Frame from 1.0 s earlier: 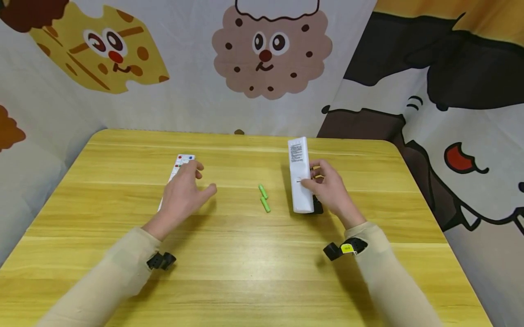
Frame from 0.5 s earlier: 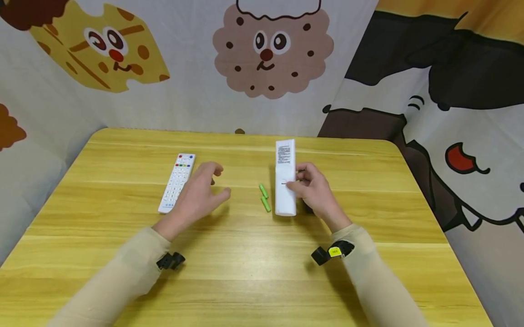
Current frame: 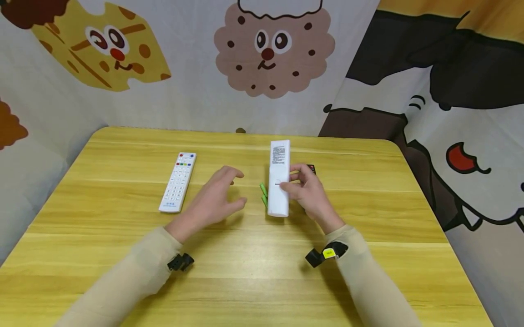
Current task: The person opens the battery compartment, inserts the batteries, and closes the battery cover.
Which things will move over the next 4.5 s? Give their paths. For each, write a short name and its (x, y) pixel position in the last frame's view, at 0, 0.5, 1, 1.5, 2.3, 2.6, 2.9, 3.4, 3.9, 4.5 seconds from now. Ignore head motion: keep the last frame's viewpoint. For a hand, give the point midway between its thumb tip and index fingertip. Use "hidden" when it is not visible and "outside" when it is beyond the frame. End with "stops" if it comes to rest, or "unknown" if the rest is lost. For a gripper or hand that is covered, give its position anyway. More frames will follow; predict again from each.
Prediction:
white remote with printed back label: (279, 179) (275, 179) (271, 179) (272, 178) (269, 181) (269, 182) (271, 182) (272, 182) (272, 182) (274, 179)
white battery cover: (278, 199) (273, 199) (269, 200) (267, 200) (266, 205) (264, 206) (264, 203) (262, 201) (256, 199) (242, 194)
left hand: (245, 188) (264, 199) (272, 208) (270, 205) (268, 209) (268, 209) (269, 208) (267, 203) (262, 200) (249, 194)
right hand: (285, 179) (280, 177) (277, 177) (277, 177) (274, 178) (273, 179) (275, 178) (276, 178) (277, 178) (281, 175)

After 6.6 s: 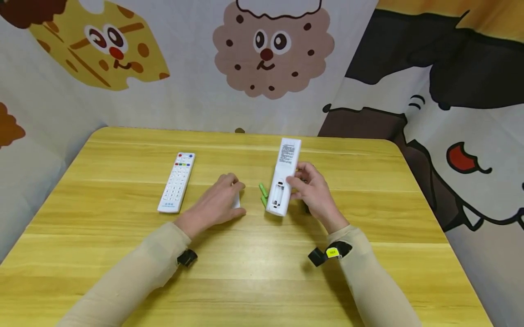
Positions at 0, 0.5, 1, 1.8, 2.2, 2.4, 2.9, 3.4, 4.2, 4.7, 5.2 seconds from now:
white remote with printed back label: (283, 177) (286, 177) (287, 178) (290, 179) (289, 179) (289, 180) (288, 181) (284, 183) (279, 186) stops
left hand: (246, 199) (256, 203) (265, 209) (269, 214) (265, 216) (264, 215) (261, 215) (264, 209) (272, 200) (275, 200) (275, 204)
right hand: (290, 173) (293, 173) (294, 173) (297, 174) (296, 174) (296, 175) (294, 176) (291, 178) (285, 182) stops

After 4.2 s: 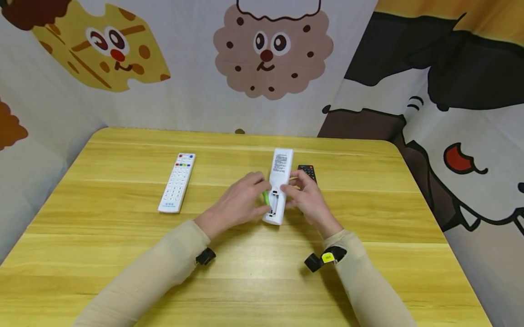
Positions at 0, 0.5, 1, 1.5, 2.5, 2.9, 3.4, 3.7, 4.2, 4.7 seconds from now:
green battery: (266, 199) (268, 200) (270, 201) (272, 204) (269, 209) (271, 210) (271, 209) (271, 209) (273, 209) (274, 203)
left hand: (271, 200) (274, 200) (274, 204) (275, 207) (272, 216) (273, 217) (274, 215) (274, 215) (275, 213) (275, 209)

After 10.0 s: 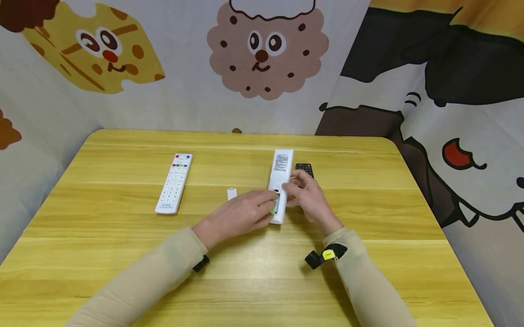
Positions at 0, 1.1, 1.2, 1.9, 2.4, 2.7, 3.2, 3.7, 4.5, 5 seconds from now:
white remote with printed back label: (279, 186) (279, 186) (279, 186) (277, 188) (275, 188) (274, 190) (272, 193) stops
left hand: (273, 213) (275, 212) (274, 211) (275, 212) (276, 208) (275, 208) (265, 207) (253, 206) (238, 205) (237, 206)
right hand: (286, 180) (285, 180) (284, 180) (283, 183) (281, 183) (281, 186) stops

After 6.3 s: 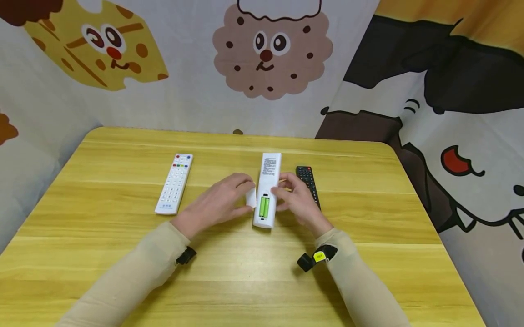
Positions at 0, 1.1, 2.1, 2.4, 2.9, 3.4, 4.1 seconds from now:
white remote with printed back label: (267, 190) (267, 187) (270, 184) (271, 184) (272, 184) (271, 184) (273, 177)
white battery cover: (251, 197) (261, 205) (266, 205) (266, 204) (267, 204) (267, 205) (271, 200)
left hand: (255, 199) (265, 208) (266, 212) (266, 211) (267, 209) (267, 209) (271, 205)
right hand: (274, 185) (273, 182) (276, 179) (276, 178) (278, 179) (277, 178) (280, 171)

